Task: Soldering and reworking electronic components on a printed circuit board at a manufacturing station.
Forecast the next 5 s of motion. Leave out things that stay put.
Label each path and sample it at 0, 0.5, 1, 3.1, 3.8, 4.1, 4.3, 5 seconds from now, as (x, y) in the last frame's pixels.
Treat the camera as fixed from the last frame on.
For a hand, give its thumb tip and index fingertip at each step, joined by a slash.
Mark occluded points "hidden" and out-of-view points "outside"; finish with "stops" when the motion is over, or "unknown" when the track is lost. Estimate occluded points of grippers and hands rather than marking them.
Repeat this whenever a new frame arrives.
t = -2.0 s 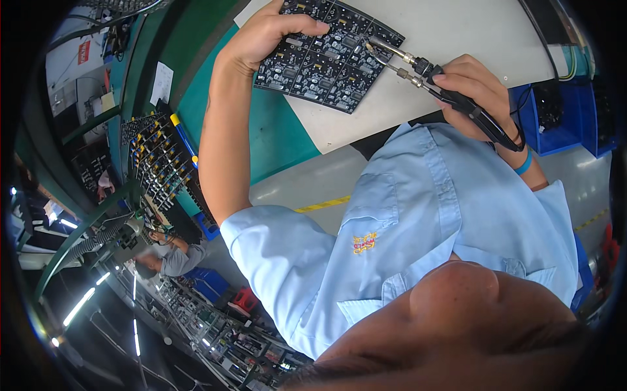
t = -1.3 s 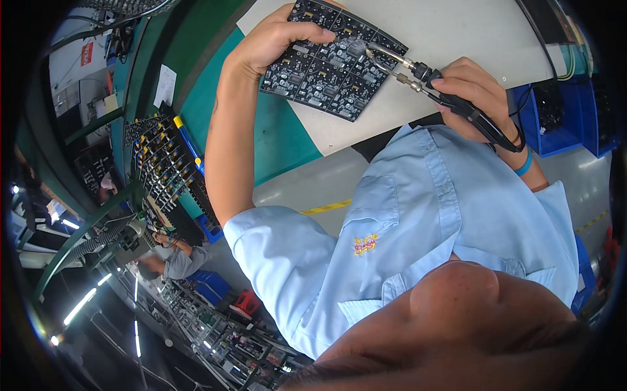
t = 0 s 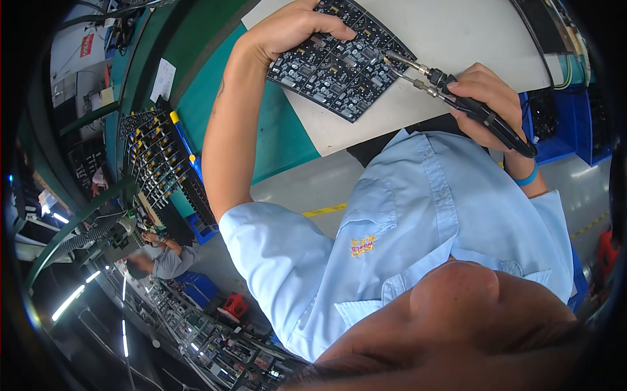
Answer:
black printed circuit board panel: (343, 59) (343, 59) (340, 53) (347, 40) stops
black soldering iron with solder feed tube: (464, 103) (477, 93) (487, 51) (463, 62) (464, 63) (466, 71) (464, 75) (505, 33)
left hand: (346, 35)/(354, 28) (348, 32)/(355, 29) (338, 26)/(340, 18) (319, 28)/outside unknown
right hand: (457, 107)/(450, 86) (473, 99)/(467, 75) (471, 59)/(479, 25) (453, 78)/(454, 51) (456, 78)/(456, 49) (461, 84)/(456, 53) (460, 87)/(453, 57) (489, 49)/(499, 22)

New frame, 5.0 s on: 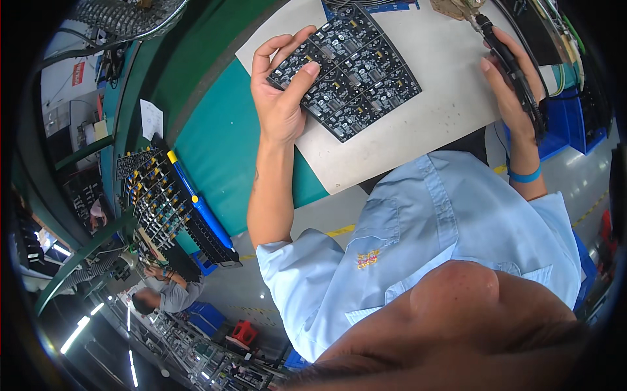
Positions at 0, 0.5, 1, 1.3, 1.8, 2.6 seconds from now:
black soldering iron with solder feed tube: (503, 56) (464, 91) (463, 93) (460, 94) (458, 92) (456, 90)
right hand: (488, 73)/(497, 45) (451, 106)/(450, 79) (452, 108)/(452, 81) (451, 110)/(449, 84) unknown

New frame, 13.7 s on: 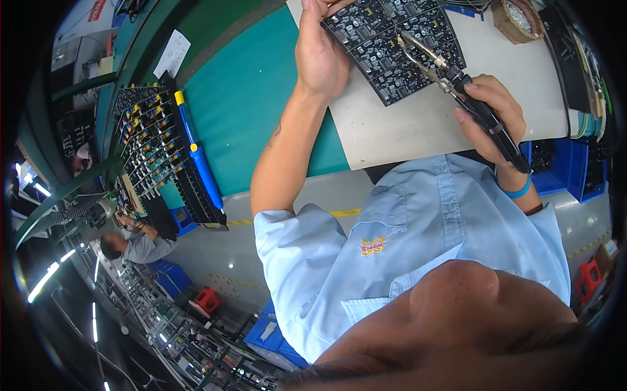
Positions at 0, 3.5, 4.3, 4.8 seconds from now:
black soldering iron with solder feed tube: (474, 100) (469, 99) (447, 92) (536, 98)
right hand: (460, 114)/(462, 89) (458, 114)/(456, 88) (442, 106)/(434, 78) (512, 99)/(526, 74)

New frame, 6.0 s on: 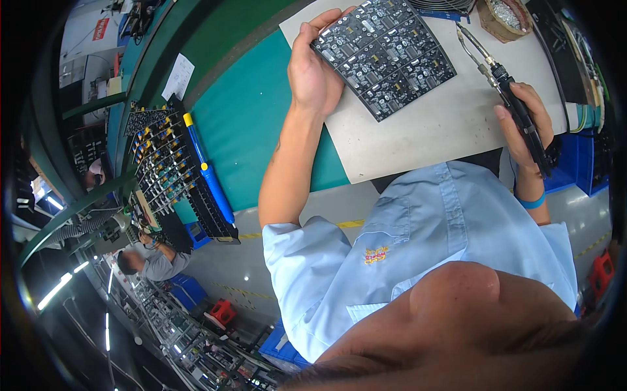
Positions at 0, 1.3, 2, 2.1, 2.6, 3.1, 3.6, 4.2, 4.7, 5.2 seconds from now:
black printed circuit board panel: (385, 57) (389, 58) (387, 60) (386, 60) (380, 40) (375, 20) (381, 63) (384, 56) (245, 47) (229, 2)
black soldering iron with solder feed tube: (512, 100) (459, 107) (544, 88) (545, 87) (492, 135) (497, 147) (547, 92) (547, 92) (541, 91) (541, 83)
left hand: (306, 23)/(338, 9) (320, 27)/(337, 7) (317, 28)/(333, 11) (317, 30)/(332, 11) (315, 35)/(333, 14) (325, 40)/(335, 11) (313, 27)/(331, 12) (317, 34)/(340, 27) (205, 59)/(224, 45) (201, 52)/(221, 39)
right hand: (497, 111)/(509, 85) (451, 119)/(442, 89) (523, 93)/(542, 70) (523, 91)/(541, 65) (465, 236)/(479, 76) (489, 185)/(511, 64) (526, 95)/(550, 67) (525, 90)/(546, 63) (520, 94)/(540, 64) (521, 91)/(539, 63)

